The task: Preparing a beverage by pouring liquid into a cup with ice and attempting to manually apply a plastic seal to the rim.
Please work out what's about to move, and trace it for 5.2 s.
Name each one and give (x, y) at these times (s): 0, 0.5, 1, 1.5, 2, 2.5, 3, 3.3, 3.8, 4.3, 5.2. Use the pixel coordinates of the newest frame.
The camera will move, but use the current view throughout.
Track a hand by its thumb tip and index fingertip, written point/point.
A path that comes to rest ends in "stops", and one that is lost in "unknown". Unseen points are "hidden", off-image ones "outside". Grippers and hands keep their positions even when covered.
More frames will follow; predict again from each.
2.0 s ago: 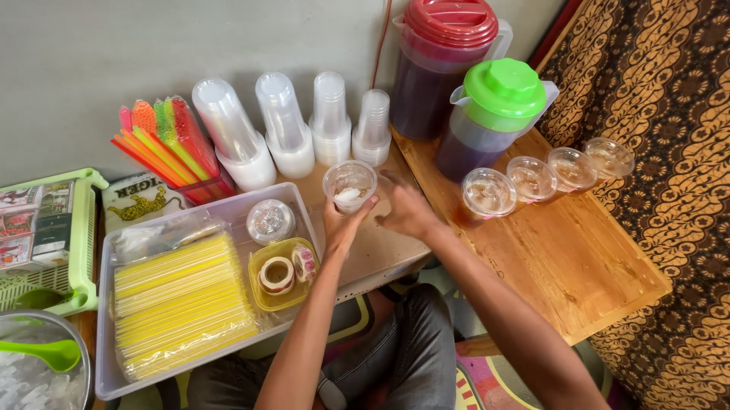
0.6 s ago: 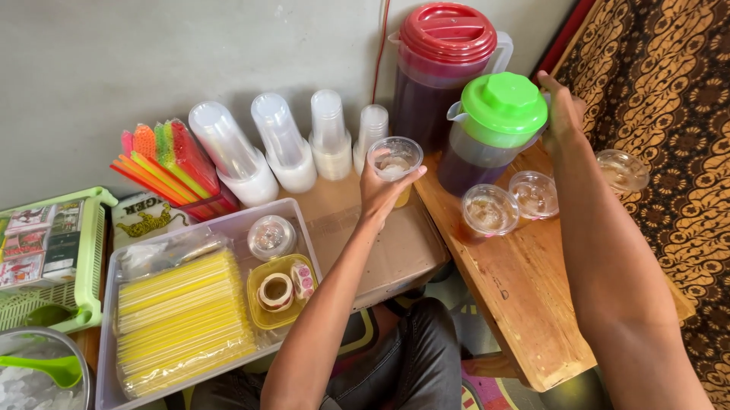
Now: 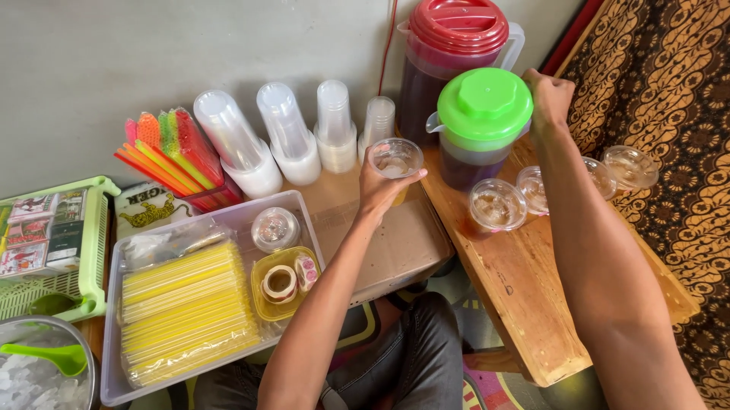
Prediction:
clear plastic cup with ice: (395, 163) (386, 172) (379, 181) (375, 185) (371, 188) (371, 189) (371, 190) (372, 190) (381, 179) (393, 164) (369, 176)
pitcher with green lid: (480, 128) (462, 134) (444, 139) (435, 143) (429, 146) (427, 146) (427, 146) (428, 147) (443, 137) (492, 124) (499, 131)
left hand: (423, 170)/(390, 147) (416, 180)/(382, 155) (407, 188)/(372, 160) (402, 193)/(368, 164) (399, 195)/(366, 167) (399, 197)/(366, 169) (399, 198)/(367, 170) (399, 198)/(367, 170) (408, 186)/(375, 159) (419, 169)/(388, 144) (391, 180)/(357, 153)
right hand: (524, 83)/(530, 90) (502, 85)/(502, 95) (475, 91)/(479, 98) (460, 95)/(468, 109) (451, 96)/(456, 110) (449, 96)/(456, 112) (450, 98)/(454, 111) (451, 97)/(457, 112) (476, 92)/(478, 100) (537, 87)/(552, 93) (551, 54)/(558, 52)

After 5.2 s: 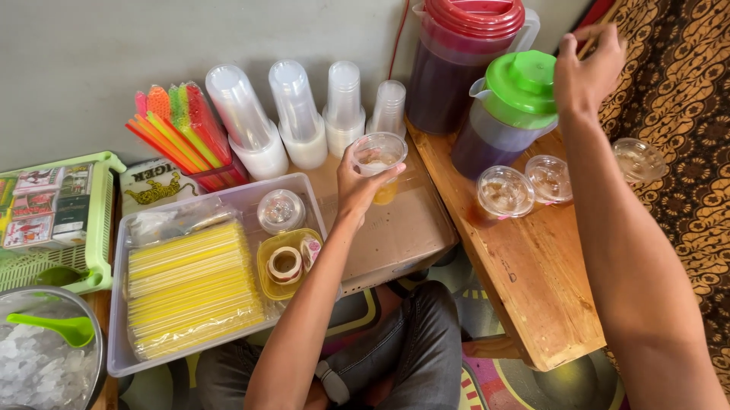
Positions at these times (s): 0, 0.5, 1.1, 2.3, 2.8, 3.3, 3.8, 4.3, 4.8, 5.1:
clear plastic cup with ice: (380, 161) (358, 178) (366, 189) (373, 191) (370, 193) (373, 192) (371, 193) stops
left hand: (402, 165)/(367, 137) (382, 183)/(349, 153) (395, 206)/(357, 175) (393, 214)/(364, 179) (387, 211)/(361, 182) (390, 214)/(363, 177) (387, 213)/(364, 175) (379, 218)/(354, 173) (381, 208)/(348, 177) (384, 214)/(345, 181)
right hand: (570, 41)/(577, 39) (382, 198)/(394, 148) (357, 206)/(368, 183) (360, 219)/(366, 196) (354, 223)/(360, 189) (350, 221)/(364, 189) (354, 222)/(360, 197) (352, 227)/(359, 199) (345, 223)/(371, 174) (346, 223)/(355, 186)

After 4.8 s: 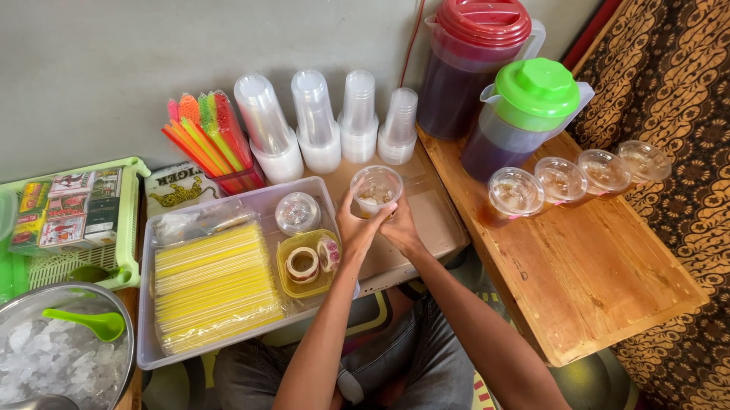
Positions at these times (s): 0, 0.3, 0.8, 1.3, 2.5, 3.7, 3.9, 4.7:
clear plastic cup with ice: (375, 191) (380, 192) (387, 190) (383, 190) (383, 190) (375, 164) (376, 160) (409, 169)
left hand: (395, 206)/(363, 177) (397, 212)/(360, 181) (402, 211)/(374, 185) (403, 209)/(371, 179) (395, 207)/(369, 176) (405, 161)/(365, 149) (407, 156)/(366, 146) (437, 175)/(401, 155)
right hand: (360, 221)/(384, 175) (361, 221)/(370, 186) (361, 219)/(372, 193) (365, 215)/(377, 190) (368, 221)/(372, 187) (414, 186)/(404, 150) (492, 114)/(484, 101) (559, 73)/(570, 91)

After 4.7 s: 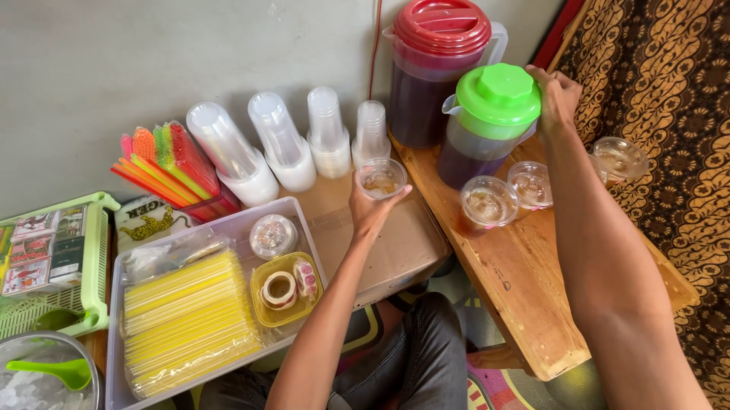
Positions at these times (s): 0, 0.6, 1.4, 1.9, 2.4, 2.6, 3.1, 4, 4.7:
clear plastic cup with ice: (381, 182) (385, 177) (376, 188) (370, 190) (367, 192) stops
pitcher with green lid: (488, 125) (461, 126) (436, 137) (426, 143) stops
left hand: (409, 187)/(373, 168) (414, 184)/(378, 163) (402, 195)/(367, 170) (398, 198)/(362, 173) (396, 199)/(360, 175) (394, 199)/(360, 175) stops
right hand: (528, 70)/(541, 88) (477, 65)/(504, 85) (436, 89)/(473, 99) (413, 97)/(451, 103) (408, 99)/(447, 105) stops

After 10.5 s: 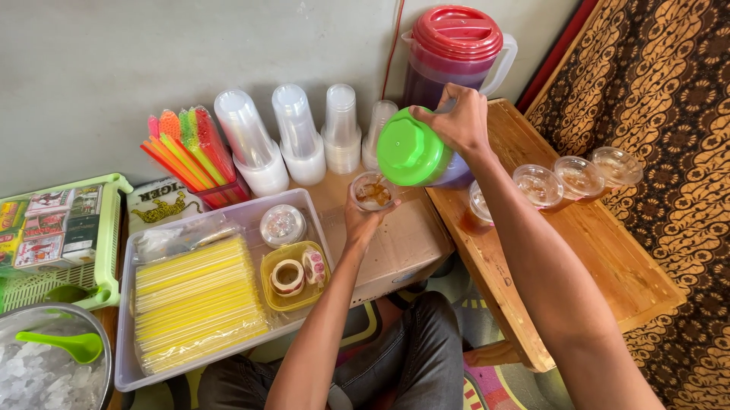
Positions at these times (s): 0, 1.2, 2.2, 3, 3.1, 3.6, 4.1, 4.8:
clear plastic cup with ice: (373, 194) (371, 190) (354, 212) (369, 215) (370, 214) (373, 204) (368, 186) (360, 189)
pitcher with green lid: (425, 149) (493, 130) stops
left hand: (403, 202)/(368, 176) (395, 201)/(371, 171) (379, 223)/(344, 194) (387, 236)/(354, 204) (387, 233)/(357, 207) (387, 223)/(361, 195) (377, 200)/(352, 168) (350, 210)/(337, 177)
right hand: (416, 108)/(441, 112) (527, 82)/(540, 101) (411, 185)/(411, 165) (363, 237)/(375, 200) (365, 239)/(371, 200) (363, 225)/(378, 192) (356, 209)/(375, 177) (349, 214)/(365, 187)

